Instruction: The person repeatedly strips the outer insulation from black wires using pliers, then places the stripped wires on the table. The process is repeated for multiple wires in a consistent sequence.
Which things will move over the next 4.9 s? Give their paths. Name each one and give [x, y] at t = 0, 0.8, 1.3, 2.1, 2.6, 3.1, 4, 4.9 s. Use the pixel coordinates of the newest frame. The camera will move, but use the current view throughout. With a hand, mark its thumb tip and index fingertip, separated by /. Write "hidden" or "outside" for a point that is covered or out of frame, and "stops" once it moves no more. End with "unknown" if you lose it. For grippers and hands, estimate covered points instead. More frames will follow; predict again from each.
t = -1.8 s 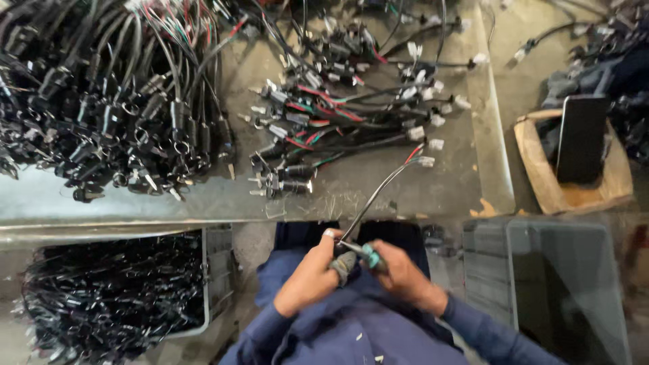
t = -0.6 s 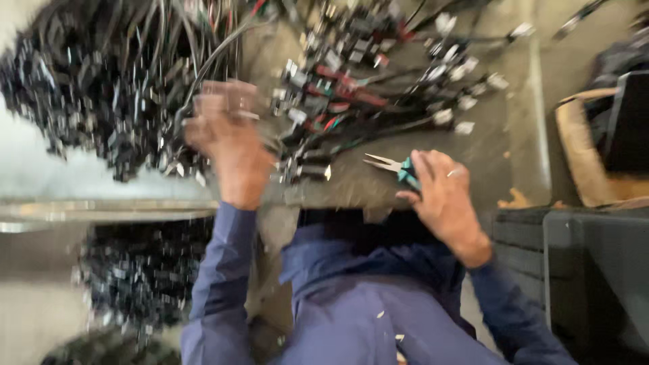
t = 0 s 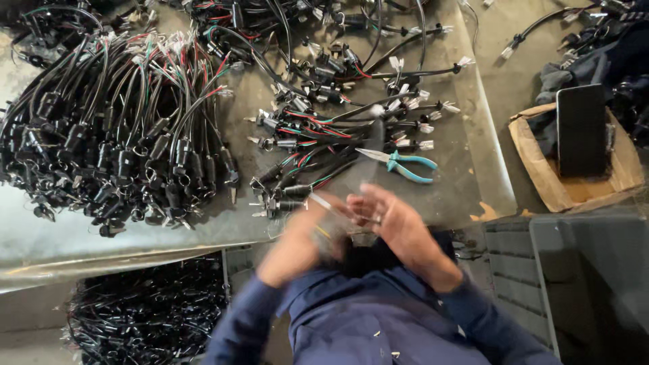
teal-handled needle-nose pliers: [392, 160] [392, 160] [392, 160] [392, 160] [392, 160] [392, 160] [392, 160] [376, 280]
black cable with key switch: [350, 211] [435, 247] [406, 223] [424, 245] [414, 250] [398, 213] [412, 233] [380, 225]
left hand: [337, 237]/[341, 216] [403, 288]/[405, 270] [377, 274]/[383, 274] [378, 277]/[383, 254] [377, 286]/[381, 255] [370, 261]/[364, 245] [386, 273]/[386, 257] [340, 247]/[354, 243]
right hand: [397, 197]/[372, 183] [538, 183]/[510, 202] [387, 257]/[375, 255] [388, 265]/[391, 259] [392, 271]/[390, 262] [388, 269]/[376, 252] [385, 277]/[382, 271] [378, 309]/[373, 274]

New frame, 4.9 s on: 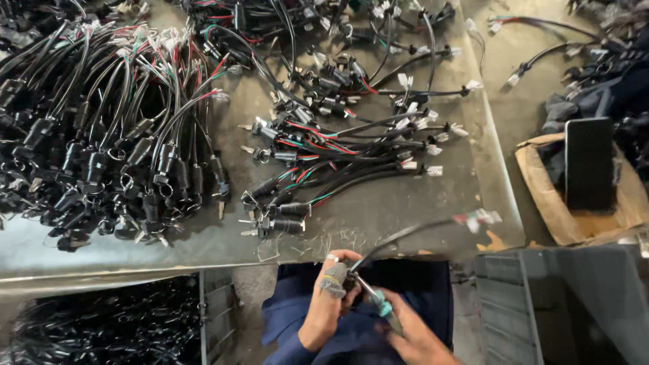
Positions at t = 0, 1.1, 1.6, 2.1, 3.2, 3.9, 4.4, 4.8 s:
teal-handled needle-nose pliers: [379, 300] [394, 284] [390, 286] [388, 295] [391, 217] [383, 184] stops
black cable with key switch: [385, 243] [373, 228] [379, 234] [381, 242] hidden [236, 104] stops
black cable with key switch: hidden hidden hidden hidden hidden [368, 164] [414, 269] [426, 262]
left hand: [342, 264]/[356, 260] [368, 284]/[363, 278] [351, 285]/[346, 264] [369, 293]/[365, 267] [203, 154]/[156, 127] [356, 193]/[353, 170] [400, 306]/[402, 283] [388, 302]/[392, 291]
right hand: [379, 330]/[374, 293] [414, 297]/[399, 273] [398, 296]/[397, 280] [389, 304]/[386, 286] [394, 239]/[402, 208] [420, 201]/[391, 181] [477, 234]/[453, 254] [523, 202]/[494, 220]

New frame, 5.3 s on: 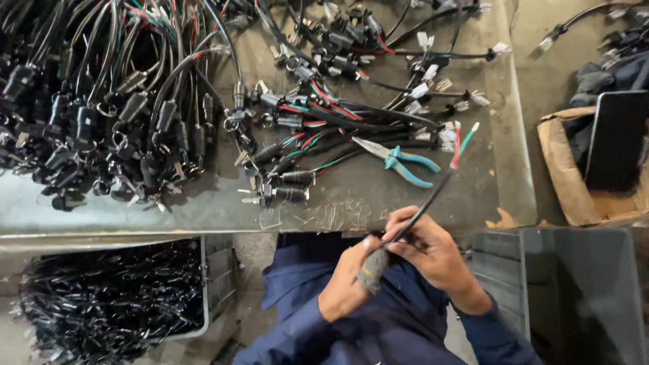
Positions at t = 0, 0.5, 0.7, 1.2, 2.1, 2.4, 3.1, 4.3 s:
teal-handled needle-nose pliers: [392, 157] [392, 157] [392, 157] [392, 157] [392, 157] [392, 157] [387, 264] [393, 253]
black cable with key switch: [411, 223] [419, 243] [419, 241] [391, 208] [421, 224] [380, 197] [380, 200] [373, 199]
left hand: [384, 259]/[385, 255] [369, 270]/[377, 239] [378, 259]/[380, 251] [356, 239]/[359, 229] [388, 254]/[392, 235] [363, 237]/[360, 230] [340, 231]/[360, 228] [365, 255]/[361, 243]
right hand: [394, 246]/[391, 237] [384, 256]/[388, 247] [385, 264]/[389, 258] [379, 266]/[372, 240] [392, 265]/[389, 254] [393, 206]/[407, 190] [399, 297]/[385, 254] [407, 266]/[395, 247]

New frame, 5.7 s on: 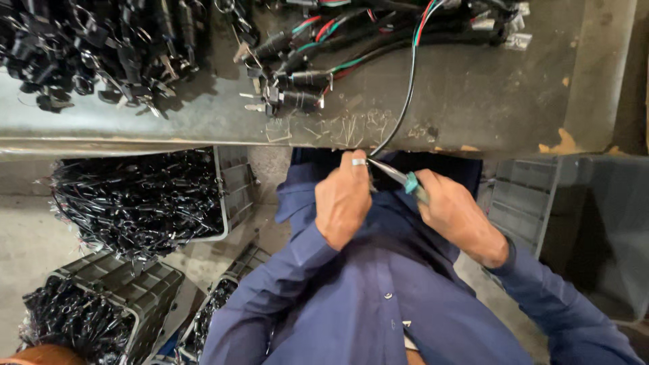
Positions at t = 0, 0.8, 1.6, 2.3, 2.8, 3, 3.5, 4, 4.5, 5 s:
teal-handled needle-nose pliers: [409, 181] [411, 188] [455, 114] [447, 72] [444, 85] [457, 46] [463, 33] stops
black cable with key switch: [402, 117] [418, 125] hidden hidden hidden hidden hidden hidden hidden hidden
black cable with key switch: hidden hidden outside outside outside outside [486, 136] [525, 145] [512, 163] [471, 139]
left hand: [361, 178]/[362, 153] [386, 208]/[403, 180] [174, 41]/outside outside outside outside [440, 175]/[450, 161] [488, 197]/[499, 182] [432, 199]/[442, 187] [402, 185]/[409, 141]
right hand: [418, 192]/[416, 178] [399, 193]/[391, 175] [446, 127]/[454, 97] [460, 108]/[452, 71] [459, 109]/[454, 73] [463, 89]/[460, 54] outside outside/[636, 83] outside [438, 165]/[436, 155]

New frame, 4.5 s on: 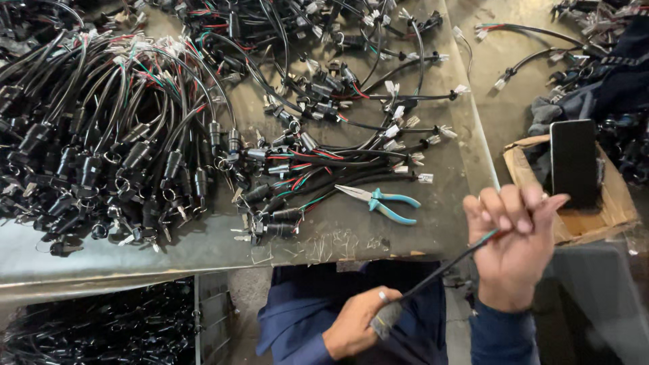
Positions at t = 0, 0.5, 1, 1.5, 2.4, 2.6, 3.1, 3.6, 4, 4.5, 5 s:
teal-handled needle-nose pliers: [373, 200] [373, 200] [373, 200] [373, 200] [373, 200] [370, 205] [371, 293] [372, 283] [381, 290] [378, 293] [372, 297]
black cable with key switch: [438, 274] [409, 259] [415, 268] [386, 236] [384, 226] [359, 222] [381, 242] [368, 239] [357, 238] [361, 236] [365, 238]
left hand: [393, 314]/[398, 301] [365, 303]/[363, 266] [368, 314]/[377, 279] [356, 278]/[361, 256] [342, 271]/[354, 256] [343, 272]/[343, 262] [332, 263]/[354, 262] [343, 278]/[340, 265] [354, 293]/[347, 280] [347, 295]/[339, 278] [335, 298]/[334, 271]
right hand: [554, 201]/[521, 227] [393, 282]/[389, 274] [380, 292]/[387, 266] [372, 300]/[366, 272] [363, 283]/[360, 261] [376, 222]/[389, 196] [381, 323]/[373, 286] [394, 304]/[372, 268] [400, 300]/[386, 278] [391, 303]/[382, 286] [379, 317]/[377, 299]

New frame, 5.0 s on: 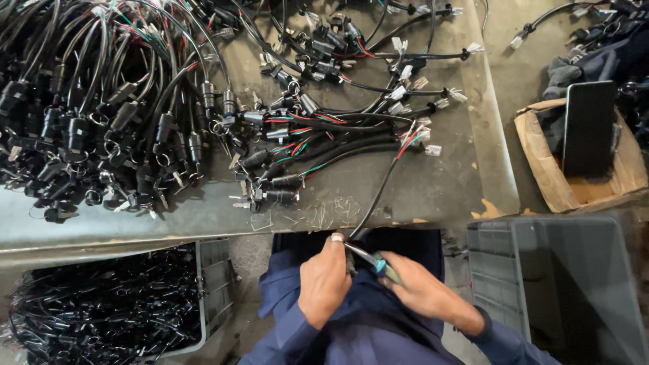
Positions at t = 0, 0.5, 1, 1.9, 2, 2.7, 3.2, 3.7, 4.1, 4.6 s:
teal-handled needle-nose pliers: [378, 264] [385, 266] [382, 260] [376, 180] [382, 182] [395, 156] stops
black cable with key switch: [373, 205] [392, 221] [376, 202] [186, 54] stops
black cable with key switch: hidden hidden [330, 123] [330, 123] [336, 111] [430, 213] [430, 244] [438, 230] [418, 219] [415, 242]
left hand: [339, 264]/[339, 238] [359, 281]/[372, 257] [353, 273]/[346, 225] [288, 147]/[302, 105] [290, 135]/[299, 114] [401, 238]/[403, 217] [395, 276]/[400, 260] [385, 271]/[392, 259] [368, 260]/[374, 257] [372, 266]/[369, 244]
right hand: [383, 282]/[381, 266] [387, 271]/[373, 254] [385, 270]/[383, 251] [394, 203]/[387, 176] [397, 203]/[393, 175] [489, 173]/[446, 156] [517, 201]/[487, 222] [551, 173]/[517, 180] [384, 253]/[374, 242] [374, 258]/[378, 251]

